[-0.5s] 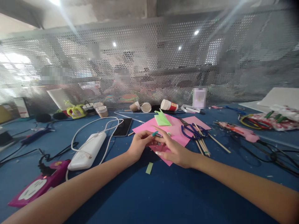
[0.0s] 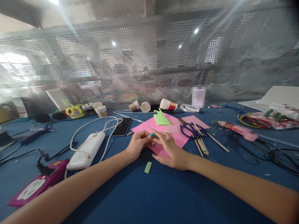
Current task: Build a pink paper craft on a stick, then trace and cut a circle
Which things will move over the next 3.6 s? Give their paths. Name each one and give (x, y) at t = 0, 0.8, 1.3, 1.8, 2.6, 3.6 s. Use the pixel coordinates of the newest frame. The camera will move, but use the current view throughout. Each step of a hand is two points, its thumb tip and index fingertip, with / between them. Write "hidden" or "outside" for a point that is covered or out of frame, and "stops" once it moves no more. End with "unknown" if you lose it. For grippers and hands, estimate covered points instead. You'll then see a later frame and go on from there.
small pink paper strip: hidden (160, 135) (160, 136) (161, 137) (153, 136) hidden
left hand: (155, 136)/(151, 139) (158, 136)/(156, 139) (154, 137)/(154, 144) (155, 137)/(154, 142) (154, 137)/(154, 130) (153, 140)/(155, 136)
right hand: (154, 159)/(150, 130) (171, 130)/(154, 130) (170, 129)/(154, 132) (170, 127)/(154, 132) (170, 127)/(156, 136) (168, 133)/(153, 128)

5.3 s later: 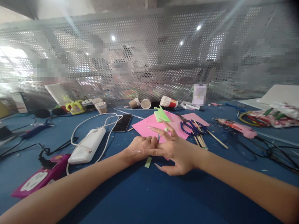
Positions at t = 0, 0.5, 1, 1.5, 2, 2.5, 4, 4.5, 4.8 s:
right hand: (162, 169)/(140, 153) (160, 169)/(139, 157) (161, 172)/(141, 164) (159, 174)/(141, 165) (159, 178)/(140, 168) (157, 146)/(152, 123) (165, 133)/(157, 121) (165, 132)/(159, 120) (161, 142)/(155, 122)

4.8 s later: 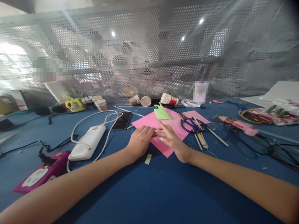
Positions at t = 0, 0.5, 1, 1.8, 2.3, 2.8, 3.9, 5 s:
small pink paper strip: (156, 131) (157, 130) (158, 130) (155, 127) (152, 131) (150, 127) (153, 130) (155, 132)
left hand: (152, 134)/(155, 132) (153, 134)/(152, 137) (154, 133)/(153, 135) (156, 134)/(152, 120) (156, 135)/(156, 123) (153, 131)/(153, 123) (156, 134)/(153, 120) (158, 140)/(160, 127)
right hand: (160, 139)/(155, 120) (161, 145)/(155, 123) (161, 142)/(154, 121) (165, 129)/(159, 120) (166, 130)/(156, 125) (163, 127)/(159, 125) (159, 129)/(160, 127) (156, 134)/(155, 127)

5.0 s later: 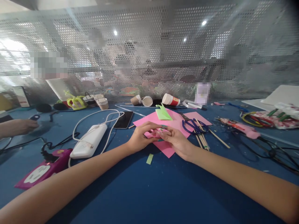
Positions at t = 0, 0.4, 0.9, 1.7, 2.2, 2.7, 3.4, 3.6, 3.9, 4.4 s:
small pink paper strip: (157, 132) (158, 132) (158, 132) (157, 129) (156, 129) (154, 127) stops
left hand: (161, 140)/(163, 128) (159, 139)/(159, 120) (158, 136)/(157, 126) (157, 133)/(150, 113) (153, 127)/(149, 114) (152, 125)/(148, 116) (150, 123)/(146, 116) (149, 122)/(145, 115) (148, 121)/(144, 115) (150, 122)/(146, 116)
right hand: (159, 133)/(157, 127) (161, 130)/(158, 125) (160, 130)/(158, 126) (161, 129)/(158, 124) (162, 130)/(161, 125) (160, 133)/(161, 125) (162, 131)/(164, 125) stops

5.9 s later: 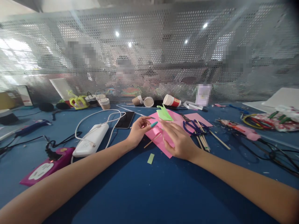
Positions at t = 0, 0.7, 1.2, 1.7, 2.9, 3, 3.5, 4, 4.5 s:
small pink paper strip: (156, 129) (154, 131) (151, 129) (149, 126) (153, 129) (153, 129) (155, 130) (159, 127) (159, 127)
left hand: (155, 125)/(152, 119) (153, 124)/(150, 119) (148, 119)/(143, 117) (139, 116)/(134, 116) (151, 121)/(147, 118) (151, 121)/(148, 118) (153, 122)/(151, 120) (154, 124)/(156, 116) (156, 126)/(156, 119)
right hand: (165, 138)/(158, 122) (166, 138)/(153, 130) (169, 137)/(156, 129) (171, 137)/(159, 129) (163, 137)/(158, 126) (162, 137)/(158, 126) (164, 135)/(160, 132) (166, 134)/(161, 132) (167, 134)/(163, 134)

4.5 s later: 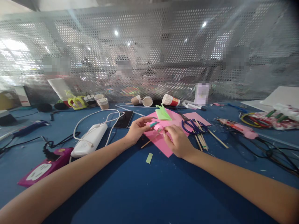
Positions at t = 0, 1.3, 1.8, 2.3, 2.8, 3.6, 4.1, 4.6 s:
left hand: (154, 126)/(154, 119) (154, 125)/(155, 125) (155, 129)/(158, 127) (156, 130)/(159, 128) (157, 132)/(158, 126) (156, 134)/(162, 129) (154, 130)/(157, 124) (155, 131)/(155, 119)
right hand: (165, 133)/(162, 134) (166, 128)/(165, 135) (153, 139)/(160, 137) (161, 127)/(163, 134) (163, 129)/(171, 132) (163, 130)/(170, 133) (166, 125)/(163, 131) (164, 129)/(165, 129)

